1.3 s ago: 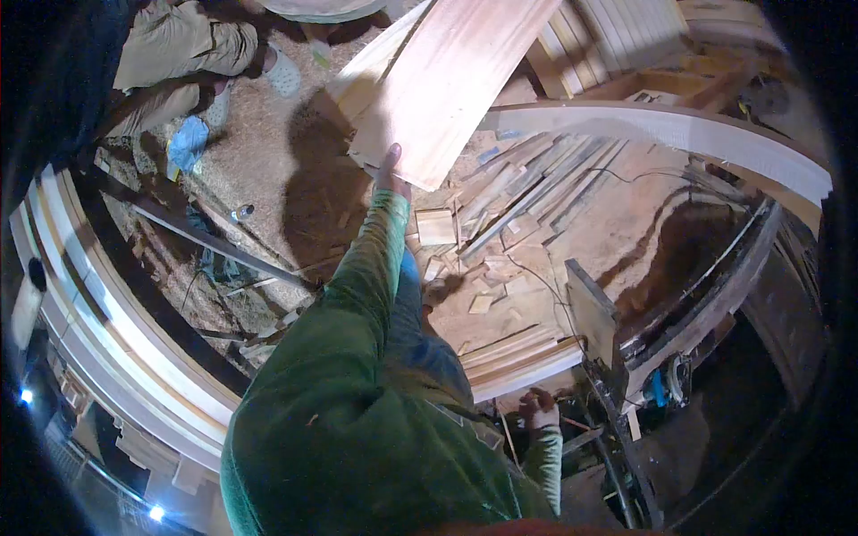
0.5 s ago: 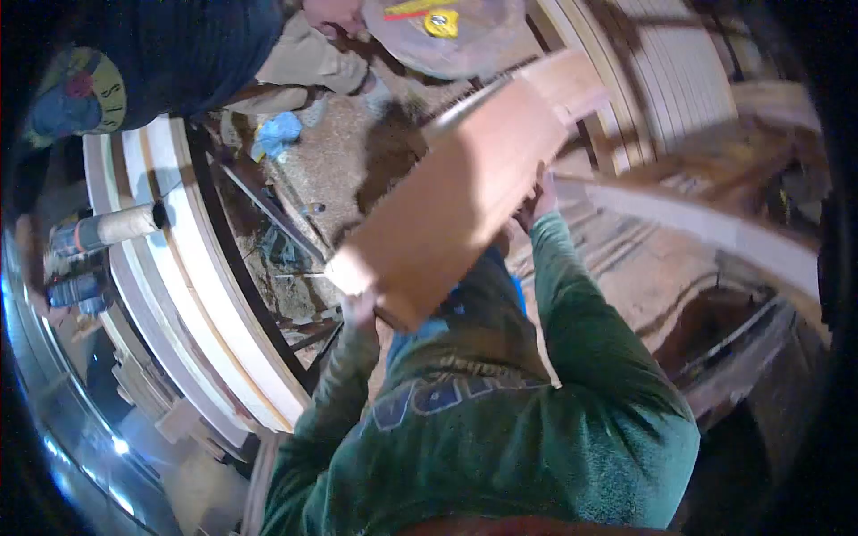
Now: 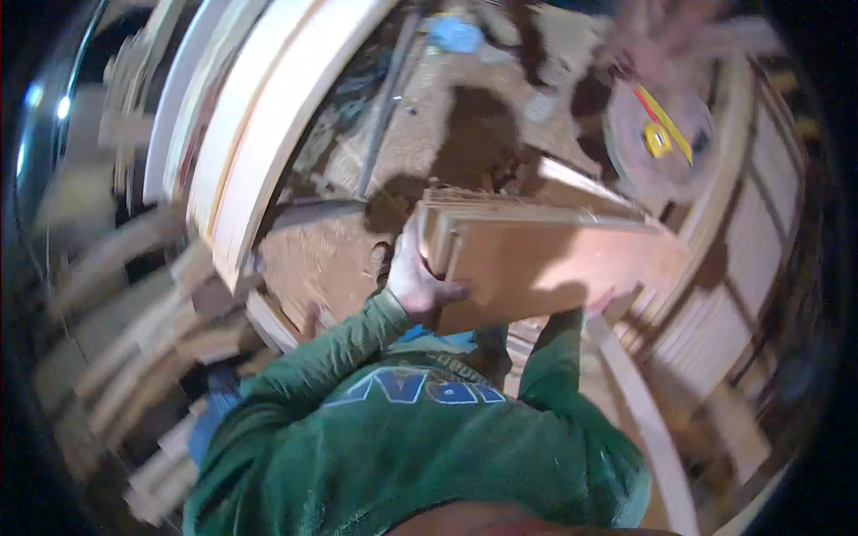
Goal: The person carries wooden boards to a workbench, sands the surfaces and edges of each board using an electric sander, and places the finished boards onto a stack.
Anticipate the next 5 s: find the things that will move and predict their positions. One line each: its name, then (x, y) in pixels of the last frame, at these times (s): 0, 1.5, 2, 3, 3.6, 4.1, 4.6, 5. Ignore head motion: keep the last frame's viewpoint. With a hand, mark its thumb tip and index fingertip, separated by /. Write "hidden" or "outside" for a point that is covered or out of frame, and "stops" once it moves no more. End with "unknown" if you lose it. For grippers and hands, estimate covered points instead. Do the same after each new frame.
stack of wooden boards: (550, 255) (178, 284) (136, 241) (113, 167) (152, 113) (153, 95) (160, 50) (168, 41)
pale wooden board: (556, 271) (171, 348) (127, 294) (100, 210) (132, 122) (137, 97) (147, 50) (156, 40)
left hand: (464, 286)/(424, 210) (136, 330)/(139, 312) (117, 277)/(118, 269) (97, 232)/(96, 214) (111, 173)/(119, 162) (110, 143)/(119, 139) (120, 88)/(128, 86) (125, 82)/(131, 81)

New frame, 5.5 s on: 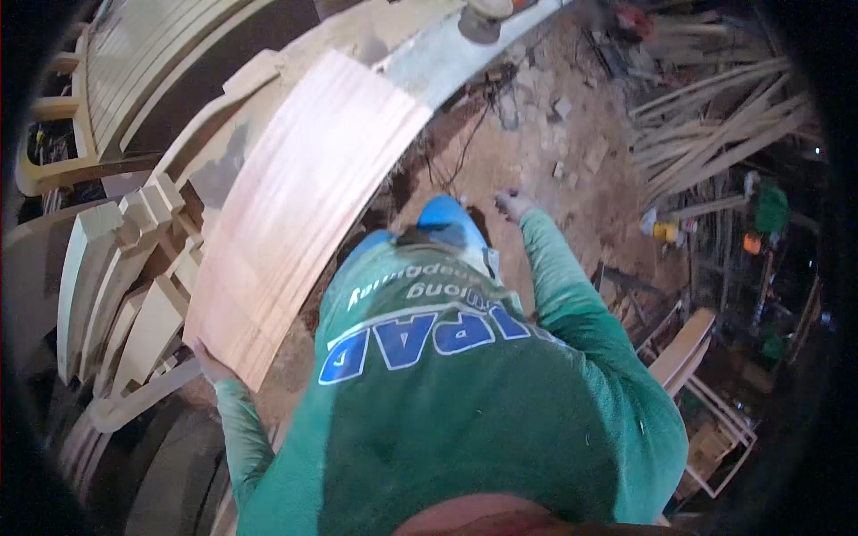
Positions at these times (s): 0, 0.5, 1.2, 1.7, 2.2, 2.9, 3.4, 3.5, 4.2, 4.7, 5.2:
stack of wooden boards: (298, 212) (341, 240) stops
orange and silver electric sander: (493, 11) (493, 11) (485, 19) (512, 40) (475, 47) (358, 47) (421, 83) (398, 76) (361, 89) (411, 83) (395, 97)
left hand: (194, 340)/(203, 327) (246, 263)/(216, 264) (535, 128)/(471, 93) (542, 177)/(493, 122) (403, 182)/(385, 167) (241, 213)/(209, 224) stops
right hand: (492, 195)/(495, 199) (548, 16)/outside (513, 56)/(477, 37) (494, 19)/(477, 22) (476, 85)/(457, 55) (369, 70)/(371, 57) (448, 106)/(422, 92) (425, 95)/(410, 80) (377, 121)/(363, 96) (419, 103)/(401, 88) (416, 131)/(399, 111)

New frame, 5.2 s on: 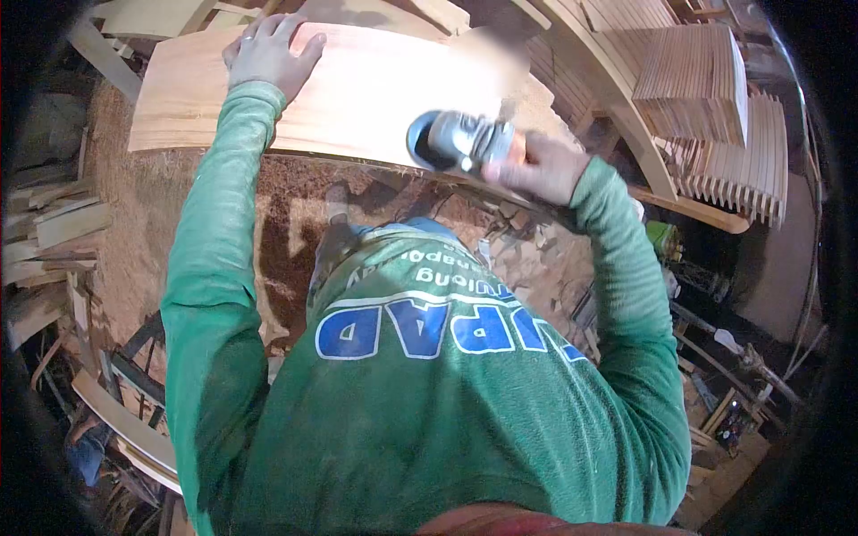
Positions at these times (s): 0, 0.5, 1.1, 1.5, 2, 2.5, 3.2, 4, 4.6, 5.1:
pale wooden board: (319, 90) (319, 90) (319, 90) (319, 90) (319, 90) (319, 90) (357, 59) (334, 98) stops
orange and silver electric sander: (499, 145) (521, 97) (534, 88) (481, 122) (508, 165) (537, 118) (599, 234) (554, 100) (541, 110) (531, 138)
left hand: (317, 40)/(295, 17) (333, 47)/(316, 19) (378, 163)/(387, 107) (273, 169)/(300, 98) (266, 148)/(305, 99) (271, 151)/(311, 106) (375, 4)/outside (358, 40)/(340, 29) stops
right hand: (484, 176)/(482, 154) (501, 101)/(509, 113) (517, 88)/(508, 94) (464, 150)/(468, 129) (494, 197)/(486, 169) (522, 127)/(524, 139) (585, 238)/(584, 230) (539, 107)/(545, 120) (531, 126)/(534, 125) (522, 168)/(527, 149)

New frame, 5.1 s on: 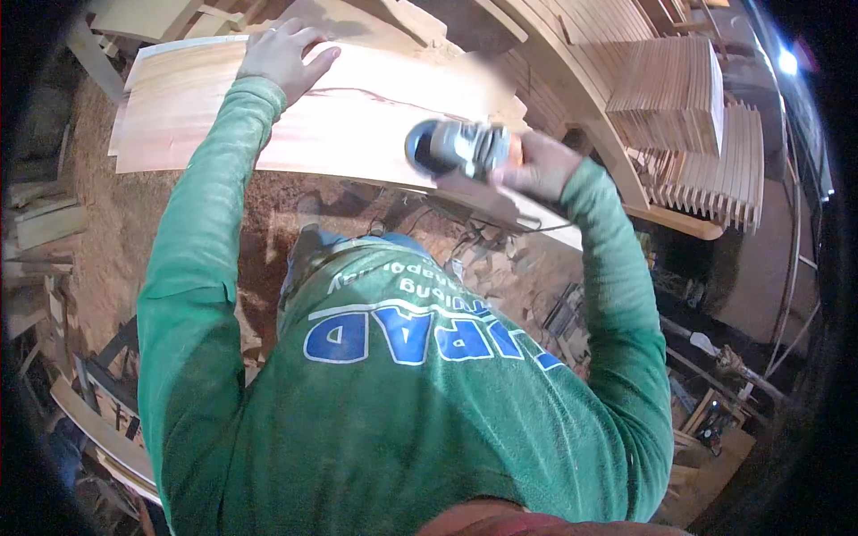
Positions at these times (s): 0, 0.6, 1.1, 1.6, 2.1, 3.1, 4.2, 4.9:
pale wooden board: (302, 110) (302, 110) (302, 110) (302, 110) (302, 110) (261, 155) (320, 103) (319, 98)
orange and silver electric sander: (499, 151) (488, 137) (500, 180) (498, 175) (500, 91) (569, 223) (535, 234) (523, 121)
left hand: (334, 51)/(318, 41) (334, 49)/(316, 39) (334, 51)/(318, 41) (334, 50)/(319, 40) (331, 51)/(317, 40) (184, 231)/(182, 239) (329, 128)/(312, 123) (319, 89)/(309, 50)
right hand: (489, 181)/(496, 162) (476, 164)/(476, 148) (494, 208)/(490, 176) (487, 201)/(489, 181) (479, 89)/(490, 116) (571, 225)/(558, 224) (528, 262)/(519, 228) (503, 130)/(509, 137)

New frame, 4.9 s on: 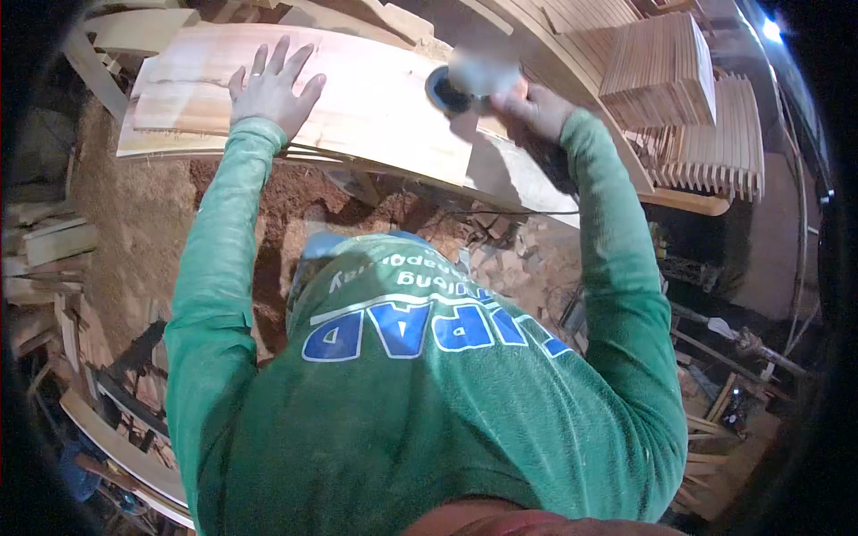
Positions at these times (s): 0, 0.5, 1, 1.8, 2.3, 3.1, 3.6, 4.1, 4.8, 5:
pale wooden board: (319, 91) (319, 91) (319, 91) (319, 91) (319, 91) (319, 91) (316, 99) (403, 52) (331, 94) (327, 97)
orange and silver electric sander: (509, 91) (512, 83) (514, 65) (484, 137) (481, 111) (525, 73) (582, 199) (597, 251) (532, 183) (516, 156)
left hand: (316, 78)/(305, 45) (315, 80)/(304, 48) (314, 82)/(300, 51) (312, 79)/(299, 50) (315, 84)/(304, 54) (395, 163)/(405, 110) (420, 195)/(445, 170) (498, 69)/(465, 26) (377, 59)/(371, 30) (372, 53)/(358, 28)
right hand: (491, 99)/(499, 111) (490, 95)/(499, 107) (494, 72)/(506, 90) (470, 158)/(488, 150) (458, 125)/(473, 129) (506, 74)/(515, 99) (566, 202)/(570, 187) (582, 254)/(587, 242) (523, 202)/(518, 188) (508, 172)/(508, 160)

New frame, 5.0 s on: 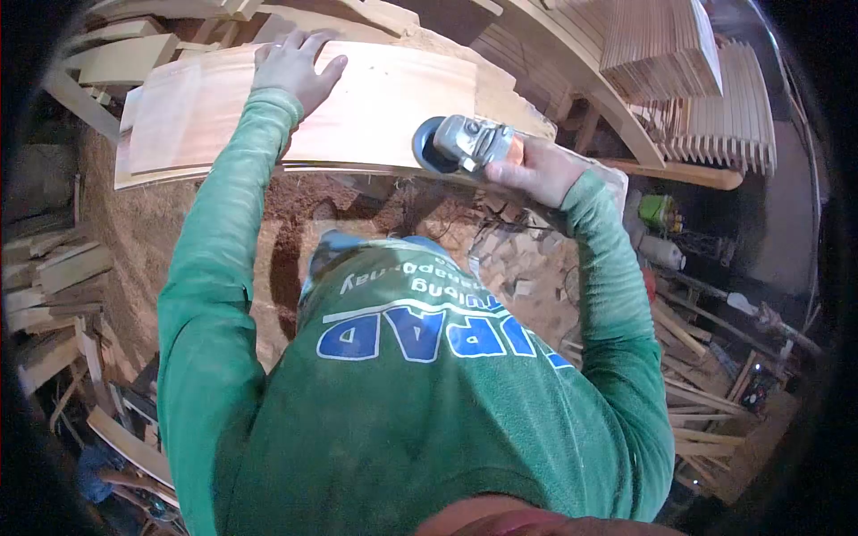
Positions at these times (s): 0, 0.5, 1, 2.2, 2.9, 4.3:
pale wooden board: (308, 107) (308, 107) (308, 107) (308, 107) (308, 107) (458, 112)
orange and silver electric sander: (499, 150) (501, 113) (506, 75) (484, 117) (494, 74) (619, 276)
left hand: (339, 59)/(323, 35) (338, 60)/(321, 37) (337, 59)/(319, 36) (338, 59)/(319, 37) (340, 61)/(321, 39) (533, 104)/(485, 59)
right hand: (488, 170)/(493, 153) (486, 132)/(490, 124) (485, 85)/(492, 97) (469, 136)/(480, 129) (468, 83)/(480, 90) (615, 270)/(612, 265)

